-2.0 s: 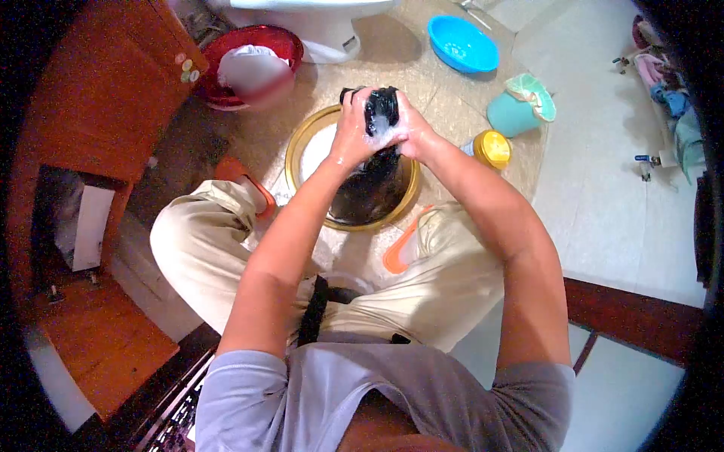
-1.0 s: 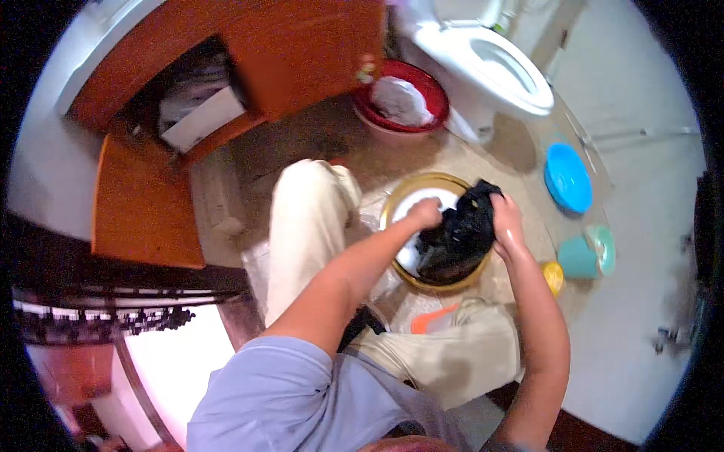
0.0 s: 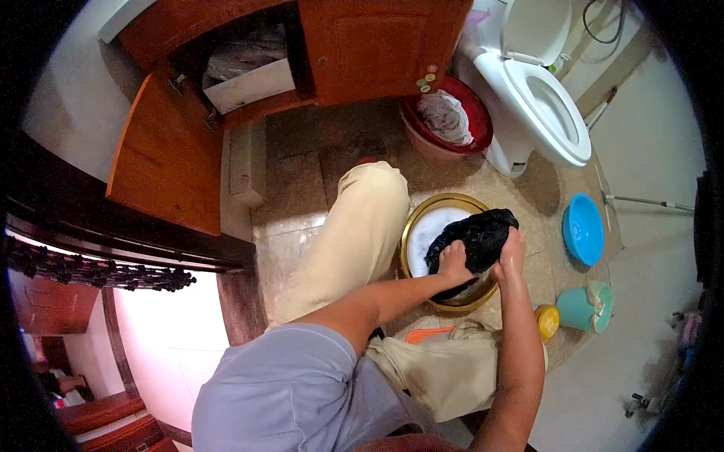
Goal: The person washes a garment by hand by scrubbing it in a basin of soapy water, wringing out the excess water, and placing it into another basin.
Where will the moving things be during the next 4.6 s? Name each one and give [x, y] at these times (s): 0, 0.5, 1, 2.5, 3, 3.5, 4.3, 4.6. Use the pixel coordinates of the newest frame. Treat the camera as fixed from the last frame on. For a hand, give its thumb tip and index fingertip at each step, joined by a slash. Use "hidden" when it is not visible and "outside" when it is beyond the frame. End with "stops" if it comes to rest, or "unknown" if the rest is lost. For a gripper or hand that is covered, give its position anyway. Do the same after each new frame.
black garment: [477, 241] [475, 241] [471, 248] [499, 244] [507, 241] [501, 237] [505, 238] [498, 238]
left hand: [476, 273]/[461, 240] [475, 267]/[466, 250] [483, 275]/[478, 272] [490, 269]/[500, 235] [501, 244]/[506, 230] [501, 219]/[509, 219] [507, 222]/[508, 232] [481, 218]/[506, 231]
right hand: [512, 225]/[506, 223] [513, 224]/[506, 222] [504, 226]/[503, 224] [522, 236]/[512, 233] [527, 229]/[518, 227] [539, 243]/[510, 239] [496, 249]/[497, 234] [501, 248]/[493, 240]

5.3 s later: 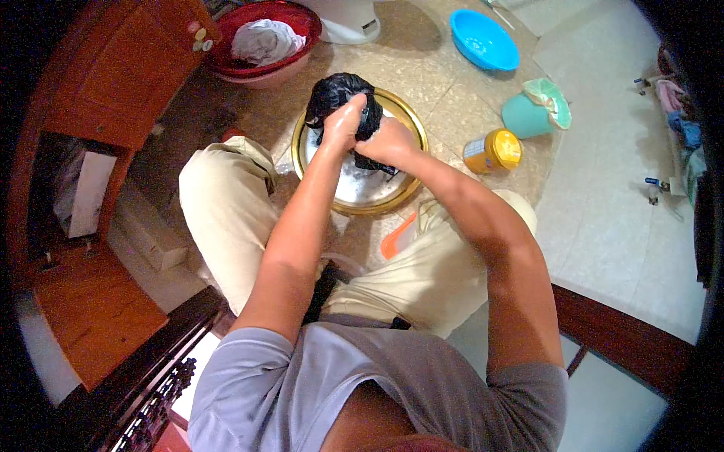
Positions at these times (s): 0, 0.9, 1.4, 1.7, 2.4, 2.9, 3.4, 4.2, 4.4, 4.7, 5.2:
black garment: [353, 113] [364, 150] [343, 138] [343, 140] [341, 135] [338, 135] [352, 159] [367, 162] [368, 147] [363, 148] [368, 133]
left hand: [363, 95]/[368, 102] [350, 90]/[366, 92] [333, 101]/[344, 95] [340, 109]/[346, 110] [357, 104]/[373, 110] [356, 94]/[376, 97] [341, 104]/[351, 104] [339, 105]/[358, 108] [334, 97]/[351, 102] [349, 91]/[367, 101] [343, 128]/[344, 90]
right hand: [356, 146]/[372, 134] [364, 126]/[359, 98] [358, 156]/[345, 139] [341, 155]/[342, 138] [373, 113]/[370, 108] [363, 115]/[363, 97] [352, 148]/[349, 127] [354, 126]/[361, 124] [364, 115]/[374, 107] [376, 141]/[373, 128] [385, 105]/[378, 91]

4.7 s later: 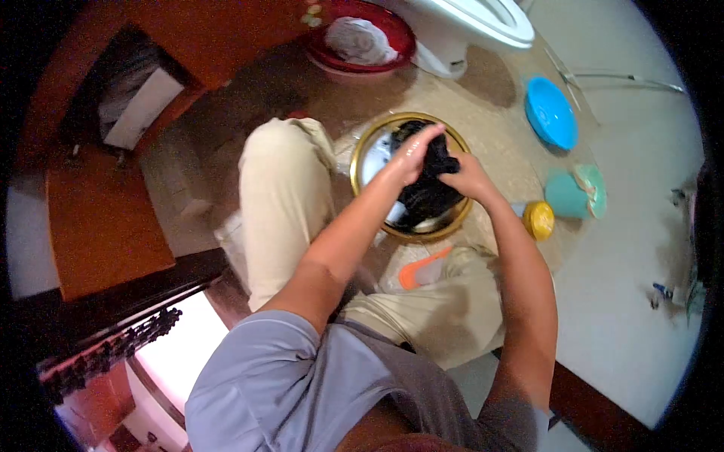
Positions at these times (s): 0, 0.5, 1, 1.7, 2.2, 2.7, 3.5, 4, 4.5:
black garment: [428, 179] [438, 167] [460, 175] [446, 183] [414, 179] [412, 187] [404, 196] [415, 179] [404, 190]
left hand: [435, 123]/[447, 138] [413, 153]/[427, 119] [446, 189]/[448, 173] [430, 171]/[434, 179] [405, 164]/[410, 140] [408, 139]/[414, 145] [404, 154]/[404, 155] [409, 150]/[410, 147] [401, 149]/[403, 154]
right hand: [440, 177]/[441, 164] [467, 150]/[465, 135] [493, 152]/[491, 135] [475, 146]/[473, 140] [426, 181]/[424, 160] [410, 169]/[411, 163] [416, 175]/[417, 171] [426, 154]/[430, 142] [417, 164]/[416, 160]

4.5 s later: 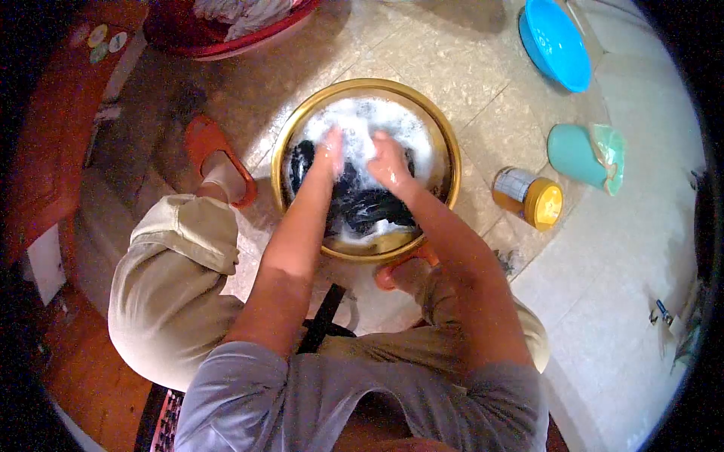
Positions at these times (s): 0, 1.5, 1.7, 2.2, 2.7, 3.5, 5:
black garment: [359, 194] [381, 192] [371, 220] [368, 310] [377, 281] [365, 278] [389, 332]
left hand: [345, 131]/[351, 132] [374, 152]/[378, 141] [385, 173]/[389, 152] [374, 295]/[412, 219] [422, 276]/[383, 217] [400, 278]/[383, 218] [451, 338]/[411, 292]
right hand: [369, 159]/[367, 152] [400, 159]/[392, 141] [395, 206]/[387, 182] [421, 301]/[404, 277] [404, 253]/[391, 229] [371, 259]/[365, 241] [398, 308]/[402, 278]

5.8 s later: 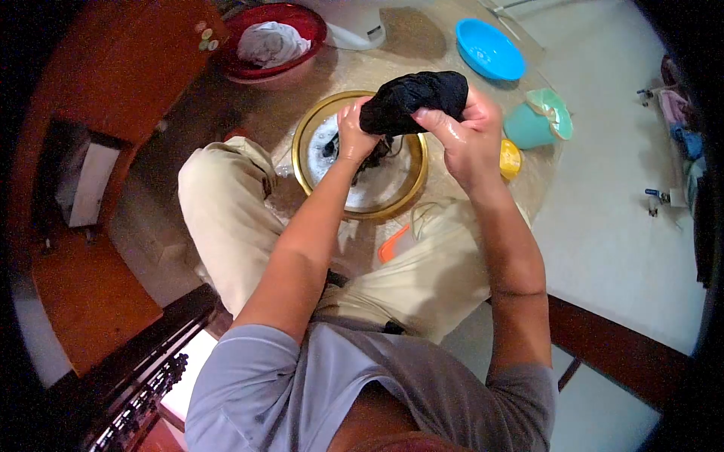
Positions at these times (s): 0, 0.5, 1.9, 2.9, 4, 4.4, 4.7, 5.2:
black garment: [402, 104] [401, 110] [415, 103] [402, 107] [417, 111] [393, 115] [378, 126] [367, 132]
left hand: [385, 126]/[374, 103] [348, 106]/[350, 100] [344, 108]/[367, 102] [361, 89]/[393, 92] [417, 163]/[436, 149] [411, 176]/[409, 171] [405, 186]/[408, 182] [395, 187]/[400, 185]
right hand: [415, 112]/[412, 91] [487, 90]/[479, 88] [430, 87]/[429, 76] [429, 72]/[404, 67] [407, 95]/[390, 92] [381, 91]/[368, 100] [359, 105]/[361, 104] [350, 113]/[364, 107]

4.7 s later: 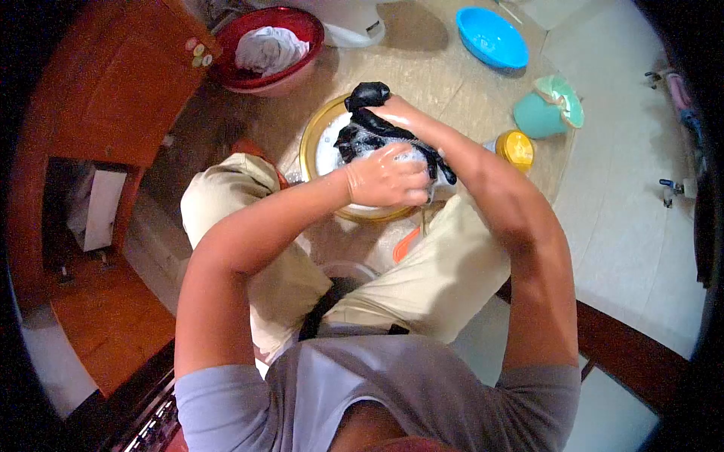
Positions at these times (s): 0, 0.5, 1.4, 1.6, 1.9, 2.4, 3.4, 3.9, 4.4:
black garment: [379, 133] [368, 140] [382, 140] [384, 139] [384, 139] [381, 133] [379, 124] [352, 141] [349, 162]
left hand: [409, 197]/[412, 193] [400, 197]/[405, 194] [359, 151]/[361, 134] [361, 155]/[361, 145] [368, 153]/[374, 130] [385, 137]/[373, 98] [362, 93]/[362, 80] [349, 109]/[368, 82] [359, 133]/[343, 62]
right hand: [359, 111]/[362, 109] [349, 121]/[364, 113] [384, 99]/[381, 108] [383, 96]/[381, 102] [385, 87]/[384, 92] [378, 88]/[376, 86] [396, 98]/[390, 86] [367, 141]/[362, 106] [375, 104]/[373, 101]

